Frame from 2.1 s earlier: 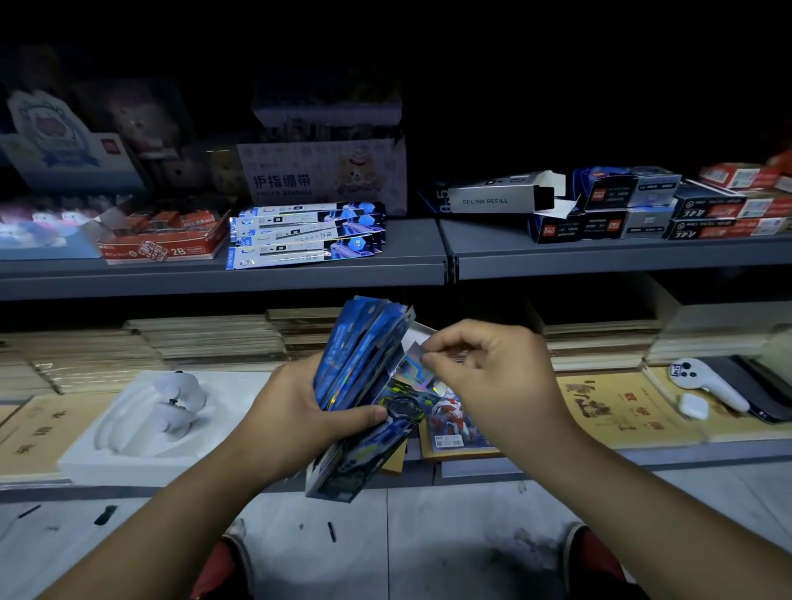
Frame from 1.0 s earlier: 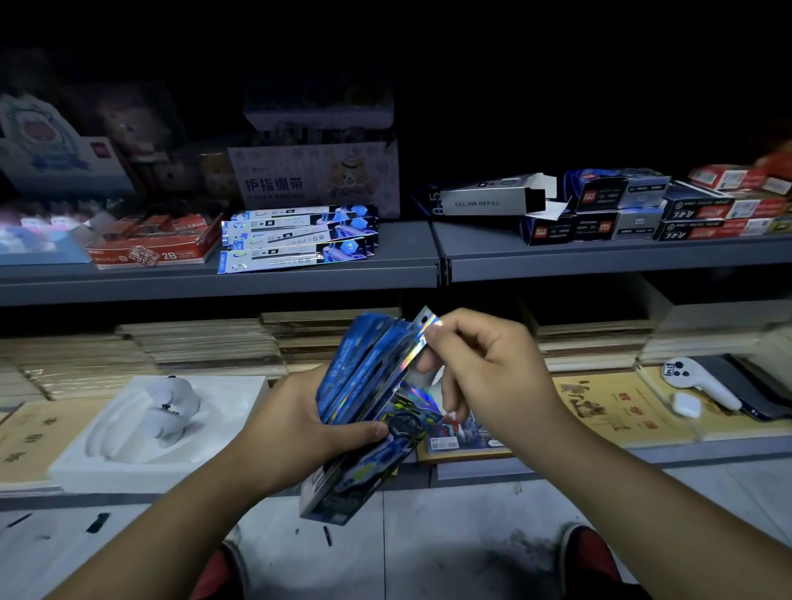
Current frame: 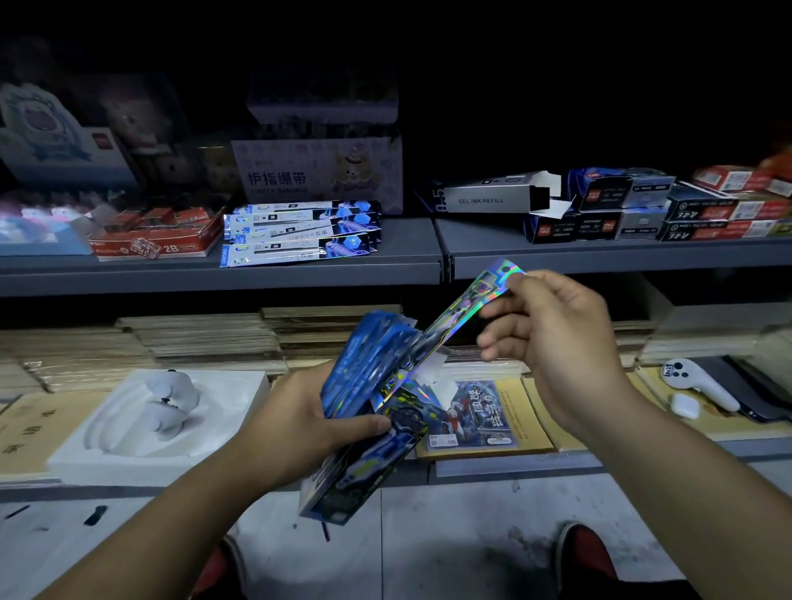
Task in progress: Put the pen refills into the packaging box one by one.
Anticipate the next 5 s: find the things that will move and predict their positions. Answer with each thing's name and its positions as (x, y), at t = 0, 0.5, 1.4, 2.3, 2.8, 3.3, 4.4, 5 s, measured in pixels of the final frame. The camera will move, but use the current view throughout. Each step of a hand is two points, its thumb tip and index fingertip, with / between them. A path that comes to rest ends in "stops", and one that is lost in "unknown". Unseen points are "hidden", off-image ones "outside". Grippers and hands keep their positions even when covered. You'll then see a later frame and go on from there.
dark printed refill packaging box: (375, 458) (381, 454) (380, 437) (379, 431) (378, 428) (376, 417) (381, 412) (382, 413)
bunch of blue pen refill packets: (364, 371) (378, 380) (354, 366) (353, 365) (350, 363) (346, 360) (350, 360) (358, 362)
holographic pen refill packet: (445, 330) (439, 359) (489, 294) (480, 300) (477, 296) (481, 299) (406, 369) hidden
left hand: (393, 427)/(377, 396) (399, 434)/(377, 401) (380, 414)/(356, 406) (378, 411)/(354, 403) (374, 409)/(352, 400) (371, 403)/(352, 389) (380, 405)/(361, 389) (390, 403)/(371, 380)
right hand: (511, 280)/(502, 300) (461, 324)/(469, 329) (509, 278)/(519, 286) (508, 275)/(518, 282) (503, 282)/(511, 288) (506, 284)/(514, 291) (421, 365)/(416, 368) (435, 347)/(424, 346)

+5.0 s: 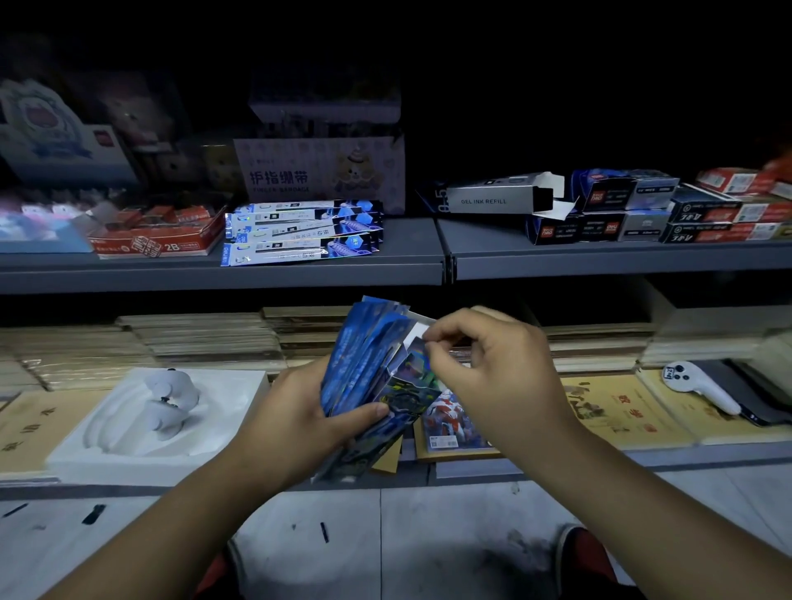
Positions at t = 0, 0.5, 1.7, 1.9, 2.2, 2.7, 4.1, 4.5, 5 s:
dark printed refill packaging box: (384, 414) (388, 418) (390, 446) (389, 447) (388, 448) (378, 438) (382, 419) (387, 413) (385, 410)
holographic pen refill packet: hidden hidden (393, 373) (412, 345) (419, 332) (461, 328) (484, 312) (444, 347) (424, 371)
left hand: (392, 405)/(373, 382) (393, 419)/(373, 400) (395, 422)/(374, 404) (390, 425)/(372, 409) (389, 417)/(376, 411) (377, 404)/(361, 393) (377, 405)/(360, 391) (386, 406)/(371, 389) (384, 411)/(364, 399)
right hand: (437, 349)/(427, 348) (421, 376)/(408, 380) (412, 343)/(413, 342) (452, 298)/(457, 291) (432, 317)/(454, 284) (473, 303)/(476, 281) (485, 296)/(481, 291) (413, 357)/(426, 362) (423, 364)/(430, 365)

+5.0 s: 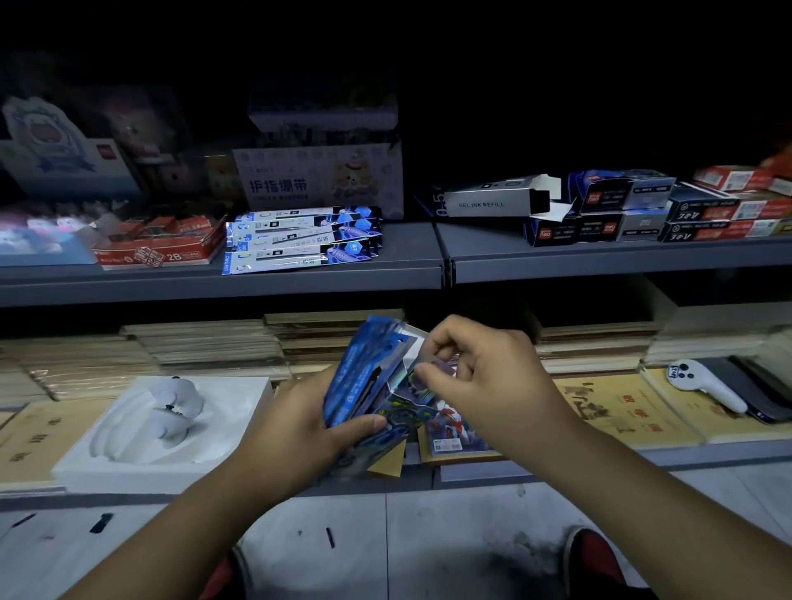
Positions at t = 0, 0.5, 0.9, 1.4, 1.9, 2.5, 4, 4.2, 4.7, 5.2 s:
dark printed refill packaging box: (386, 414) (389, 416) (390, 421) (388, 418) (383, 434) (383, 431) (385, 432) (386, 448) (392, 461) (391, 451)
holographic pen refill packet: hidden hidden hidden hidden hidden hidden hidden (391, 380) (397, 380) (428, 334)
left hand: (385, 416)/(365, 403) (385, 412)/(368, 399) (389, 416)/(370, 403) (390, 417)/(375, 402) (385, 403)/(374, 383) (386, 414)/(372, 402) (387, 417)/(372, 401) (389, 418)/(376, 398) (395, 427)/(380, 408) (394, 424)/(384, 414)
right hand: (423, 368)/(430, 369) (429, 369)/(447, 387) (432, 364)/(428, 371) (438, 397)/(438, 413) (406, 385)/(413, 371) (392, 410)/(410, 381) (424, 377)/(418, 391) (411, 358)/(415, 333) (417, 344)/(421, 348) (425, 320)/(428, 317)

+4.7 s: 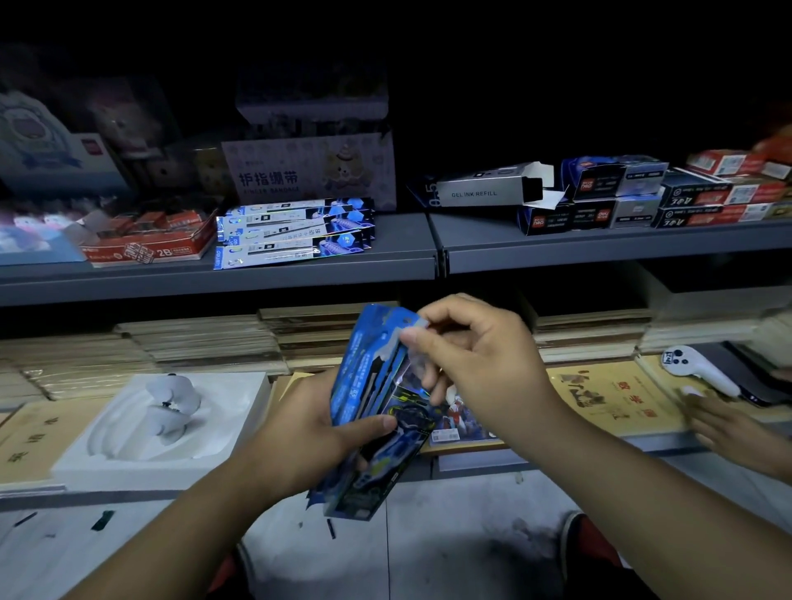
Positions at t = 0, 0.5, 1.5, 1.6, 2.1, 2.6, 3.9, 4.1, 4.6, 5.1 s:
dark printed refill packaging box: (387, 452) (386, 442) (378, 409) (378, 410) (380, 409) (385, 408) (395, 401) (400, 407) (386, 412) (381, 414)
bunch of blue pen refill packets: (364, 374) (367, 372) (345, 365) (346, 364) (352, 366) (359, 374) (368, 371) (374, 374) (364, 369) (359, 362)
holographic pen refill packet: (391, 371) (421, 324) (472, 312) (462, 320) (427, 350) hidden hidden hidden hidden hidden
left hand: (390, 418)/(375, 399) (389, 415)/(379, 405) (369, 395)/(361, 380) (371, 396)/(360, 382) (375, 398)/(363, 388) (380, 409)/(374, 385) (387, 411)/(388, 385) (394, 415)/(396, 390) (391, 405)/(385, 382) (385, 398)/(378, 380)
right hand: (410, 334)/(415, 339) (417, 310)/(421, 307) (482, 306)/(460, 279) (473, 318)/(450, 287) (434, 339)/(440, 338) (425, 395)/(407, 376) (381, 411)/(396, 392) (382, 432)/(392, 416) (380, 402)/(393, 383) (420, 365)/(408, 353)

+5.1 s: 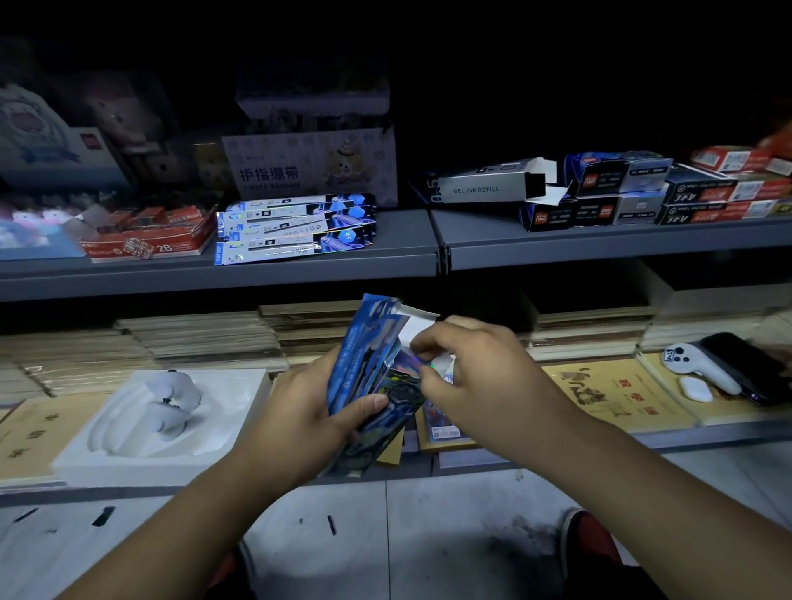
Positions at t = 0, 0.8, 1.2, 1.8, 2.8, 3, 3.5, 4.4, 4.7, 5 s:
dark printed refill packaging box: (382, 411) (393, 413) (394, 325) (393, 320) (385, 316) (378, 308) (365, 377) (384, 386) (388, 386) (397, 389)
bunch of blue pen refill packets: (360, 359) (375, 376) (379, 374) (383, 373) (379, 370) (375, 370) (329, 352) (353, 360) (361, 367) (371, 370)
holographic pen refill packet: hidden hidden (386, 350) (401, 335) (425, 317) (454, 293) (463, 292) (412, 341) hidden hidden
holographic pen refill packet: hidden hidden hidden hidden hidden hidden (333, 283) (366, 296) (382, 306) (396, 315)
left hand: (387, 394)/(380, 376) (387, 408)/(392, 374) (352, 416)/(372, 340) (339, 429)/(362, 349) (356, 409)/(366, 334) (350, 403)/(360, 332) (354, 367)/(350, 339) (377, 380)/(376, 335) (383, 388)/(381, 342) (386, 397)/(390, 353)
right hand: (422, 361)/(410, 349) (408, 328)/(412, 327) (398, 342)/(432, 340) (445, 312)/(432, 329) (484, 270)/(456, 288) (536, 243)/(508, 273) (516, 257)/(512, 262) (429, 330)/(427, 335) (416, 350)/(410, 356) (423, 387)/(427, 403)

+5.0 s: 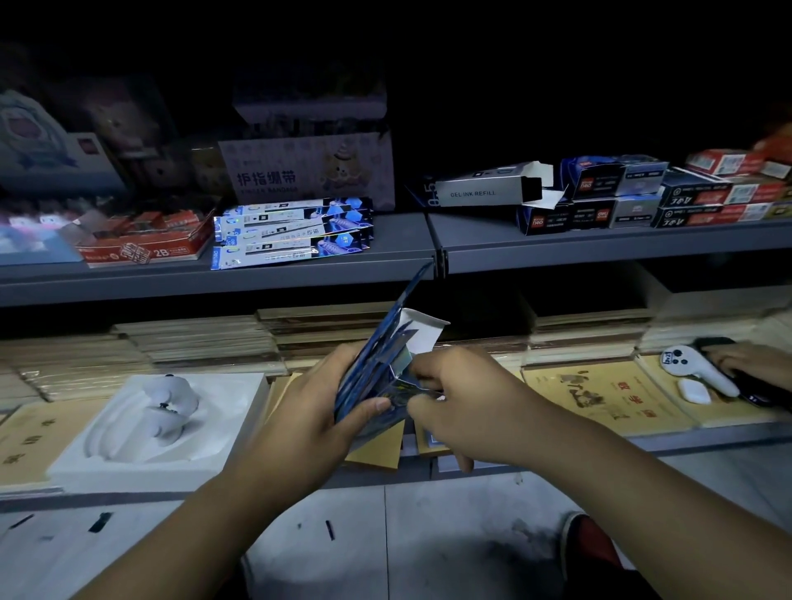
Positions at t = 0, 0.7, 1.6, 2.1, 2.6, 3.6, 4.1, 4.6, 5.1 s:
dark printed refill packaging box: (394, 393) (397, 392) (388, 403) (398, 400) (371, 384) (386, 391) (393, 401) (400, 405) (399, 389)
bunch of blue pen refill packets: (368, 375) (367, 374) (365, 372) (377, 376) (336, 360) (355, 371) (373, 376) (379, 382) (367, 373)
holographic pen refill packet: (392, 319) (396, 324) (387, 318) (429, 310) (473, 279) (410, 351) hidden hidden hidden
left hand: (383, 401)/(386, 357) (383, 403)/(388, 354) (379, 399)/(381, 356) (380, 405)/(380, 356) (356, 386)/(352, 350) (375, 394)/(374, 346) (385, 406)/(389, 357) (382, 413)/(395, 364) (382, 398)/(391, 350)
right hand: (419, 392)/(424, 408) (387, 395)/(385, 387) (404, 339)/(405, 328) (475, 292)/(465, 314) (518, 278)/(509, 278) (428, 339)/(423, 348) (421, 370)/(415, 382) (397, 423)/(379, 393) (389, 396)/(397, 377)

